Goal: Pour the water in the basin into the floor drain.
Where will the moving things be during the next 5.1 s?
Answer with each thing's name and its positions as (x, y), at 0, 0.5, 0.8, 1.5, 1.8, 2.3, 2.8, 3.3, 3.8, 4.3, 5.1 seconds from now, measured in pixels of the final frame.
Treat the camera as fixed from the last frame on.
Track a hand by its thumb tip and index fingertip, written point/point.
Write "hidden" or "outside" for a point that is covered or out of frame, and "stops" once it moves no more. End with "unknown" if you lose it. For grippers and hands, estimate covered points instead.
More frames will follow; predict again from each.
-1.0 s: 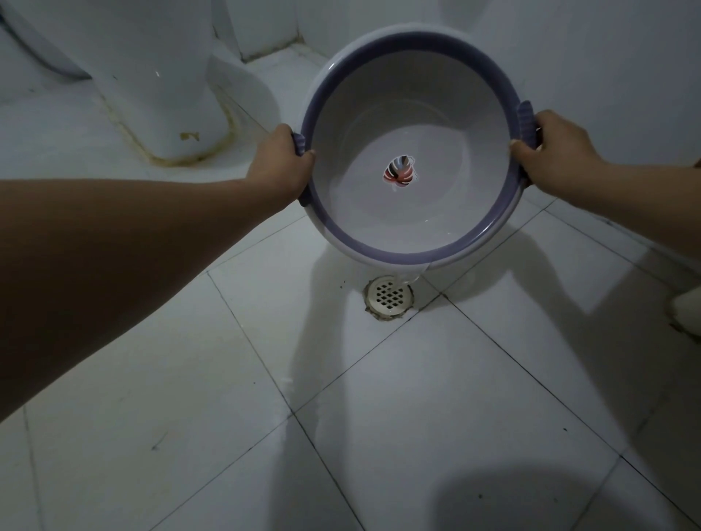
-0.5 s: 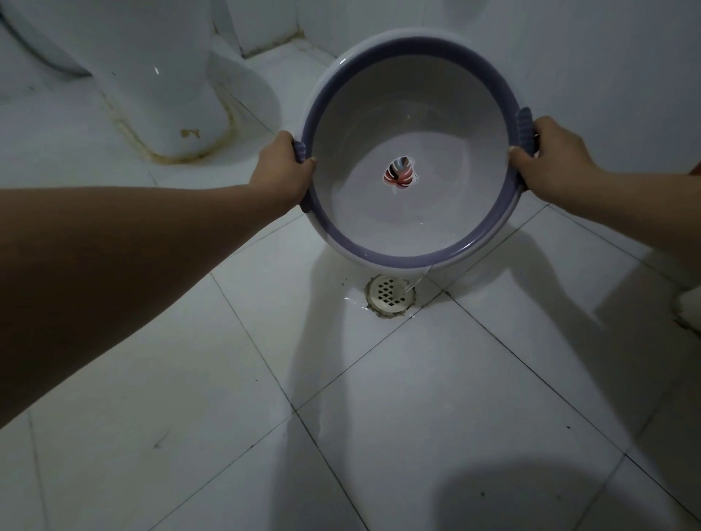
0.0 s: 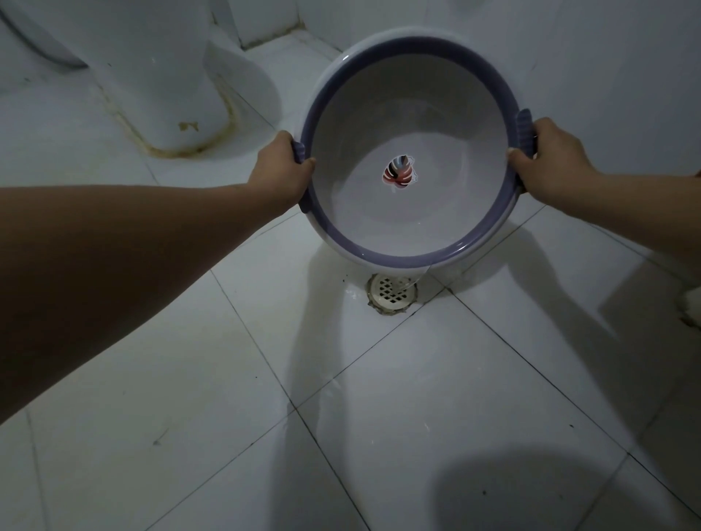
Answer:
white plastic basin with purple rim: (412, 151) (410, 158) (411, 157) (408, 155) (407, 158) (407, 163) (411, 170) (410, 167) (412, 164) (416, 151) (431, 123)
left hand: (307, 157)/(299, 155) (308, 163)/(299, 160) (308, 163)/(299, 161) (310, 166)/(297, 163) (312, 174)/(295, 169) (317, 184)/(298, 175) (323, 196)/(300, 184) (323, 196)/(303, 181) (322, 195)/(299, 182) (317, 192)/(293, 173) (300, 182)/(285, 149)
right hand: (512, 149)/(521, 143) (508, 156)/(518, 150) (509, 157)/(520, 149) (508, 159)/(520, 151) (505, 163)/(518, 155) (502, 172)/(518, 159) (503, 183)/(519, 169) (501, 184)/(519, 169) (506, 185)/(524, 170) (517, 180)/(534, 168) (544, 170)/(562, 157)

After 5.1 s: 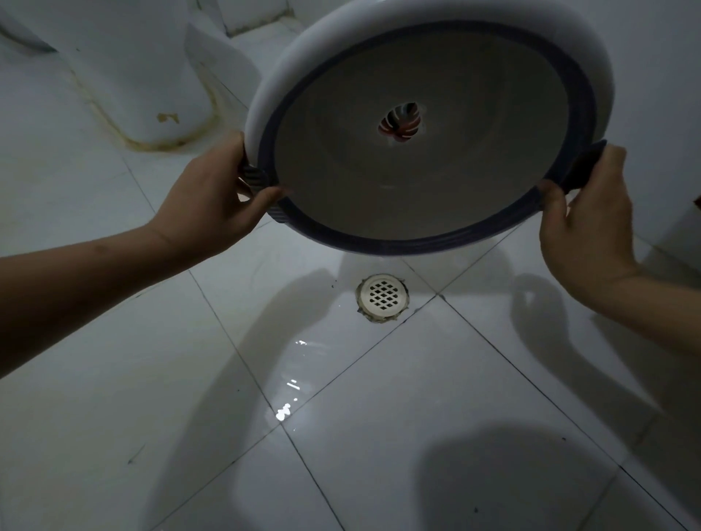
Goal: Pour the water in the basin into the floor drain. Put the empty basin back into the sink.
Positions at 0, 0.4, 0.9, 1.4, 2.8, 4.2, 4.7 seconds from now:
white plastic basin with purple rim: (427, 126) (419, 175) (389, 264) (379, 242) hidden hidden hidden
left hand: (284, 187)/(268, 150) (296, 231)/(282, 201) (296, 220)/(285, 241) (270, 198)/(256, 224) unknown
right hand: (546, 180)/(565, 166) (524, 228)/(543, 219) (488, 223)/(486, 248) (505, 200)/(511, 234) unknown

